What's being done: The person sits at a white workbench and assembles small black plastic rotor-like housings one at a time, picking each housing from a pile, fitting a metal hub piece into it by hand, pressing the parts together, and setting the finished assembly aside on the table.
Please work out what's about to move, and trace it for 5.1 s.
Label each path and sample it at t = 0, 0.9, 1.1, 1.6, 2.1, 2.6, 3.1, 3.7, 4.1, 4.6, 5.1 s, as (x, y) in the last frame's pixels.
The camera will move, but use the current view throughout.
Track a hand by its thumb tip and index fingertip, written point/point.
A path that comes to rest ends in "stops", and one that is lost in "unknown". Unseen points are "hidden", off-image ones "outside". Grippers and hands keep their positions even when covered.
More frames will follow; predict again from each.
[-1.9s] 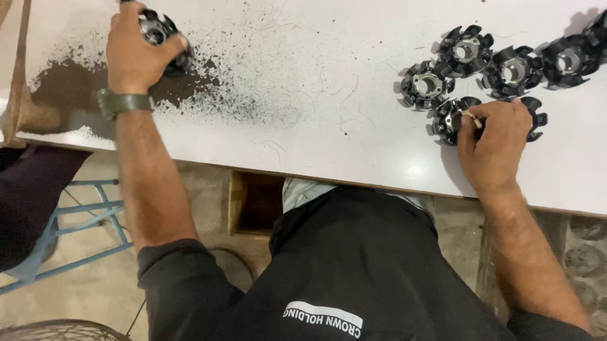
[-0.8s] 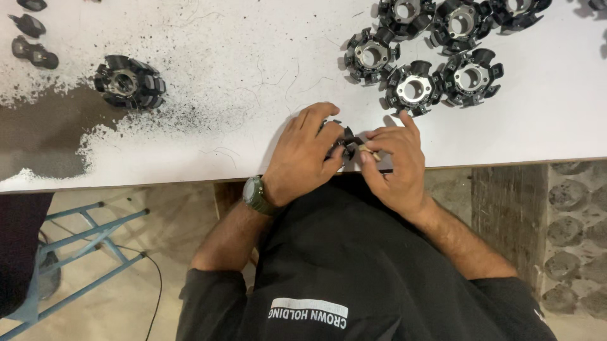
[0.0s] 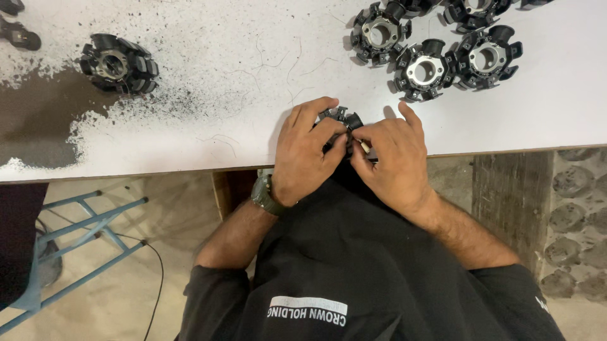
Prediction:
right hand: (357, 142)/(359, 135) (356, 146)/(357, 137) (354, 144)/(355, 135) (357, 143)/(360, 135) (359, 142)/(362, 134) (365, 146)/(371, 138) (366, 147)/(373, 137) (364, 148)/(368, 140) (364, 148)/(368, 140) (356, 145)/(356, 139) (352, 145)/(351, 140)

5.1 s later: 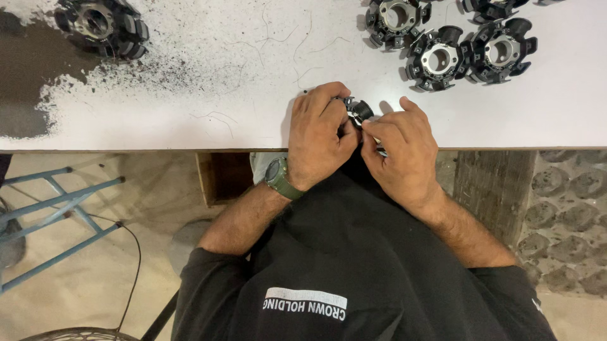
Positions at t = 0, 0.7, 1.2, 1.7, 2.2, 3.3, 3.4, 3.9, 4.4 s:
black rotor housing with metal hub: (350, 117) (354, 125) (363, 124) (362, 125) (354, 126) (584, 57) (593, 56) outside outside
black rotor housing with metal hub: (97, 21) (97, 21) (97, 21) (97, 21) (97, 21) (97, 21) (100, 18) (364, 125) (362, 120)
small blade with taped handle: (375, 139) (386, 129) (395, 124) (383, 134) (374, 140) (577, 67) (600, 59) (455, 124) (404, 138)
left hand: (345, 125)/(341, 119) (355, 121)/(348, 107) (347, 122)/(355, 110) (348, 116)/(350, 106) (334, 126)/(336, 115) (99, 40)/outside (120, 20)/outside (379, 150)/(383, 75) (376, 129)/(374, 113)
right hand: (365, 131)/(366, 125) (378, 127)/(383, 119) (385, 121)/(390, 116) (371, 133)/(378, 125) (364, 135)/(369, 129) (601, 60)/(593, 56) (590, 74)/(598, 61) (453, 128)/(471, 124) (395, 136)/(405, 127)

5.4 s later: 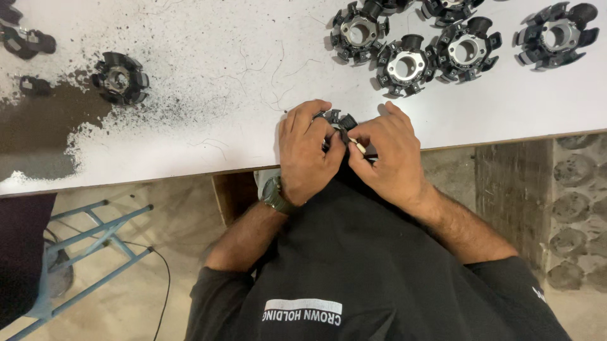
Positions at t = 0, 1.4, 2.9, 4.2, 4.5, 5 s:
black rotor housing with metal hub: (334, 133) (334, 141) (340, 144) (334, 146) (350, 151) (528, 75)
small blade with taped handle: (358, 145) (364, 138) (361, 157) (352, 157) (368, 161) (555, 74)
left hand: (337, 136)/(331, 135) (326, 146)/(330, 136) (328, 135)/(326, 126) (318, 144)/(317, 138) (310, 155)/(310, 149) (129, 98)/(30, 75)
right hand: (352, 144)/(355, 136) (355, 136)/(357, 128) (350, 153)/(353, 148) (341, 149)/(341, 144) (364, 154)/(365, 148) (549, 84)/(553, 73)

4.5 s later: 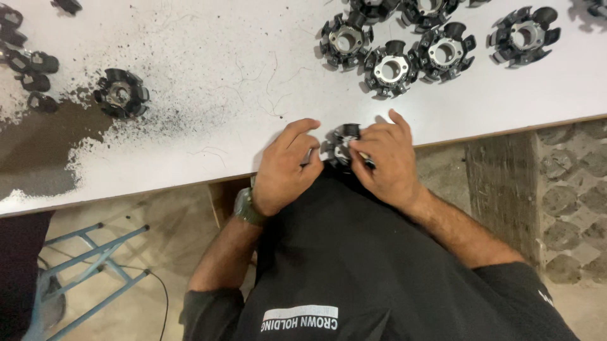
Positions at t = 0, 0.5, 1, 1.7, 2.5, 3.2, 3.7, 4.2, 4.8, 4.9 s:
black rotor housing with metal hub: (345, 148) (504, 68) (511, 66) stops
black rotor housing with metal hub: (121, 94) (121, 94) (314, 129) (329, 128) (331, 128) (332, 130) stops
small blade with taped handle: (363, 155) (525, 68) (452, 121) (358, 134) (355, 129) (350, 137) (359, 132) (361, 128) (361, 137) (359, 136)
left hand: (308, 152)/(307, 146) (134, 107)/(41, 88) (319, 154)/(299, 91) (330, 127)/(327, 118) (331, 125)/(326, 123) (327, 131)/(321, 129) (318, 134)/(309, 122) (322, 127)/(320, 112) (327, 121)/(327, 111) (327, 123)/(327, 113)
right hand: (358, 149)/(360, 143) (522, 77)/(524, 66) (449, 123)/(465, 119) (350, 132)/(352, 122) (350, 131)/(351, 122) (344, 136)/(342, 129) (353, 131)/(355, 124) (353, 127)/(356, 121) (352, 137)/(353, 128) (351, 136)/(351, 126)

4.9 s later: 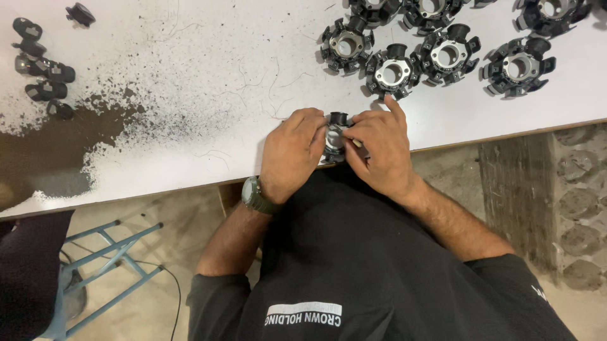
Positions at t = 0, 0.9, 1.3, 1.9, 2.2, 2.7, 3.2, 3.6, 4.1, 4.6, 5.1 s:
black rotor housing with metal hub: (551, 9) (551, 9) (551, 9) (551, 9) (551, 9) (551, 9) (551, 9) outside (517, 34) hidden hidden
black rotor housing with metal hub: (518, 66) (518, 66) (518, 66) (518, 66) (518, 66) (525, 68) outside outside (559, 24) outside outside
black rotor housing with metal hub: (333, 138) (334, 138) (333, 139) (396, 122) (387, 124) (394, 50) (398, 70) (467, 47) (442, 56) (534, 24) outside
small blade with taped handle: (356, 142) (353, 144) (351, 148) (412, 124) (460, 115) (434, 119) stops
black rotor housing with metal hub: (392, 73) (392, 73) (392, 73) (392, 73) (392, 73) (392, 73) (404, 88) hidden hidden hidden hidden
black rotor housing with metal hub: (448, 55) (448, 55) (448, 55) (448, 55) (448, 55) (448, 55) (448, 55) (462, 64) (436, 75) (466, 38) outside
black rotor housing with metal hub: outside outside outside outside outside outside outside outside (501, 39) hidden hidden
left hand: (323, 130)/(323, 120) (315, 137)/(315, 126) (316, 140)/(314, 133) (307, 133)/(296, 118) (395, 155)/(386, 127) (421, 94)/(403, 65) (434, 104)/(424, 78) (493, 83)/(482, 52) (460, 96)/(466, 58) (572, 49)/outside outside
right hand: (348, 142)/(347, 133) (342, 143)/(341, 135) (338, 142)/(336, 135) (408, 125)/(413, 120) (455, 122)/(461, 117) (497, 93)/(528, 82) (540, 27)/(577, 18) outside (534, 63)/(564, 55) (575, 65)/outside outside

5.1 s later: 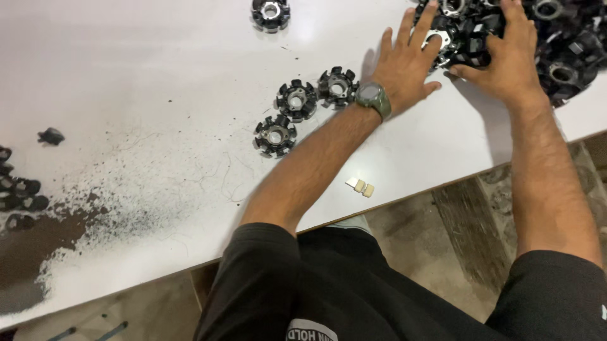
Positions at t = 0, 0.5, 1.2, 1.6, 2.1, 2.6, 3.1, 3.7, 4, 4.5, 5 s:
small blade with taped handle: (360, 187) (360, 187) (377, 185) (460, 163) (293, 105) (219, 39) (325, 19) (206, 125) (148, 282) (304, 193) (313, 179)
black rotor housing with metal hub: (389, 93) (405, 62) (405, 62) (405, 62) (405, 62) (405, 62) hidden hidden hidden hidden hidden
black rotor housing with metal hub: (275, 136) (276, 126) (371, 83) (458, 92) (447, 96) (447, 96) (447, 96) hidden hidden hidden hidden
black rotor housing with metal hub: (296, 100) (296, 100) (365, 92) hidden hidden hidden hidden hidden hidden hidden hidden
black rotor housing with metal hub: (338, 87) (338, 87) (362, 99) hidden hidden hidden hidden hidden hidden hidden hidden
black rotor housing with metal hub: (271, 13) (271, 13) (271, 13) (271, 13) (271, 13) (258, 6) outside hidden hidden hidden hidden
bunch of small black plastic bobbins: (17, 191) (17, 191) (17, 191) (17, 191) (17, 191) (17, 191) (17, 191) (17, 191) (17, 191) (21, 174) (190, 148)
left hand: (441, 82)/(443, 31) (300, 142)/(274, 93) (373, 114)/(385, 61) (445, 131)/(471, 59) (236, 182)/(228, 141) outside/(120, 325) (135, 290)/(119, 267) (165, 225)/(154, 182) (53, 337)/(64, 309) outside (187, 123)/(192, 111)
right hand: (444, 69)/(476, 44) (374, 118)/(380, 106) (376, 192)/(384, 183) (450, 169)/(460, 169) (271, 118)/(271, 104) (199, 50)/(193, 40) (299, 18)/outside (171, 140)/(174, 130) (111, 305)/(111, 300) (279, 204)/(276, 199) (296, 191)/(297, 185)

